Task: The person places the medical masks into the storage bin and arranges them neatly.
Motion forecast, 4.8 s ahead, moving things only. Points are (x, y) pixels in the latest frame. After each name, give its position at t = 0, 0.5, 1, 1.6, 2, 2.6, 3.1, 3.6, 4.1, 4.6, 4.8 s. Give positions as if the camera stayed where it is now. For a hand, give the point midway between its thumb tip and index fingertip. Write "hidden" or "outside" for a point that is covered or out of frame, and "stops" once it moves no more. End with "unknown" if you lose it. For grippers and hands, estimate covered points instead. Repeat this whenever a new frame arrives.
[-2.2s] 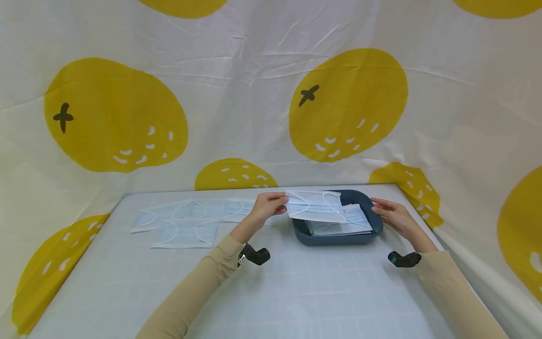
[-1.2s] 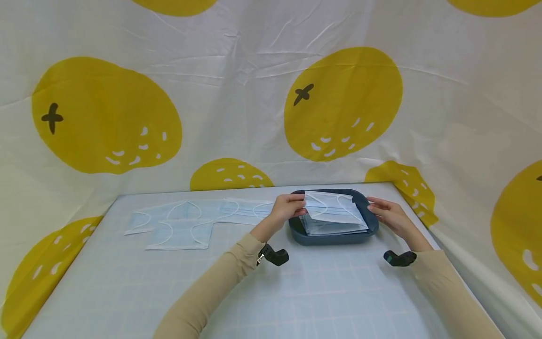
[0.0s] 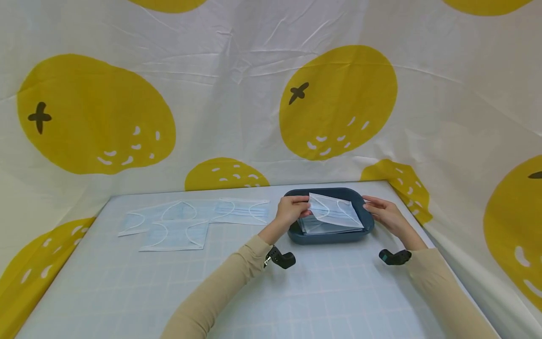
left hand: (310, 202) (310, 202) (309, 200) (309, 206) (306, 207) (303, 204) (297, 204) (281, 204) (258, 206) (233, 210) (224, 212)

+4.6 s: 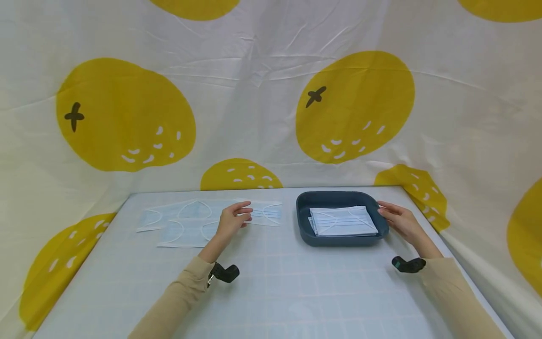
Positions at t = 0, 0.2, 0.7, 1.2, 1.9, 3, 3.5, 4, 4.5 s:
left hand: (248, 209) (239, 211) (217, 215) (197, 221) (170, 219) (161, 225) (164, 227) stops

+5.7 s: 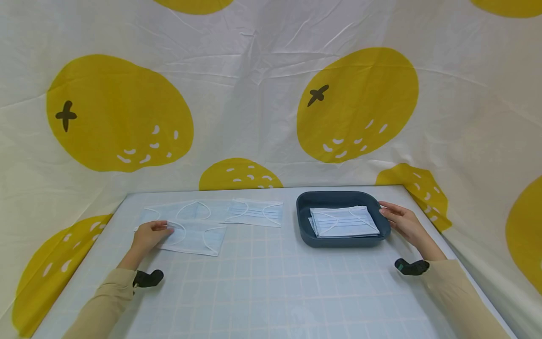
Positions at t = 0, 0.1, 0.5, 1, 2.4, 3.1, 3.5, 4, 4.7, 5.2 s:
light blue medical mask: (193, 237) (193, 238) (198, 239) (202, 240) (223, 229) (243, 223) (254, 218) (271, 213) (296, 211) (310, 210)
left hand: (164, 229) (164, 229) (167, 231) (171, 231) (191, 219) (209, 211) (221, 205) (237, 200) (264, 201) (280, 201)

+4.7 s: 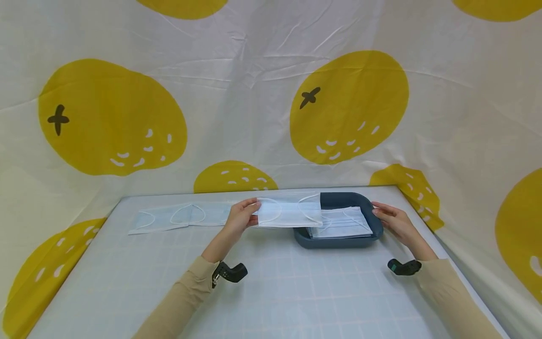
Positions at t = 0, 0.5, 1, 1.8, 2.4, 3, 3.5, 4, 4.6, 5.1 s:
light blue medical mask: (290, 213) (304, 212) (317, 211) (333, 212) (338, 211) (342, 215) (341, 218) (340, 220) stops
left hand: (258, 202) (274, 202) (288, 201) (307, 202) (314, 202) (318, 205) (317, 209) (315, 212) (312, 212) (304, 205)

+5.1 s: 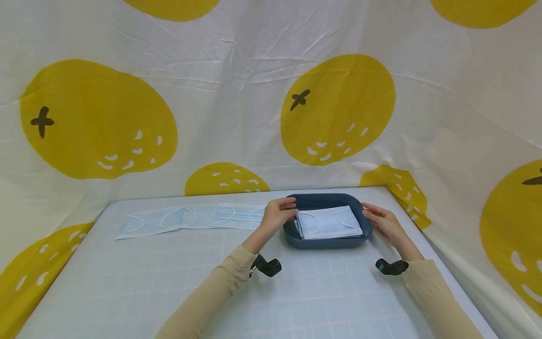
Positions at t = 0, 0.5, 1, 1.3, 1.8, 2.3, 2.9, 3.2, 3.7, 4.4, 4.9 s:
left hand: (296, 206) (280, 205) (258, 208) (245, 208) (227, 207) (217, 207) (216, 210) stops

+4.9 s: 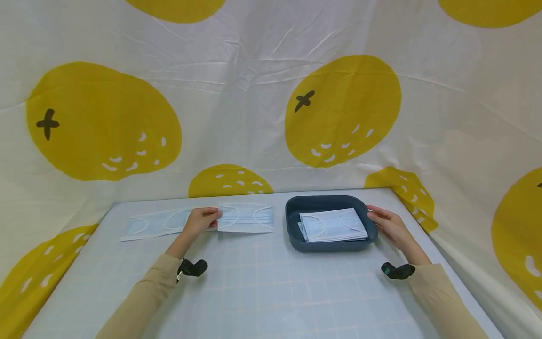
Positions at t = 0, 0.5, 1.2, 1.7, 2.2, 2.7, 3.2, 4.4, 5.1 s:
light blue medical mask: (246, 218) (246, 222) (255, 212) (275, 209) (298, 210) (316, 212) (327, 211) (342, 209) (345, 214)
left hand: (218, 214) (215, 215) (220, 206) (238, 204) (259, 205) (276, 208) (289, 207) (309, 206) (312, 209)

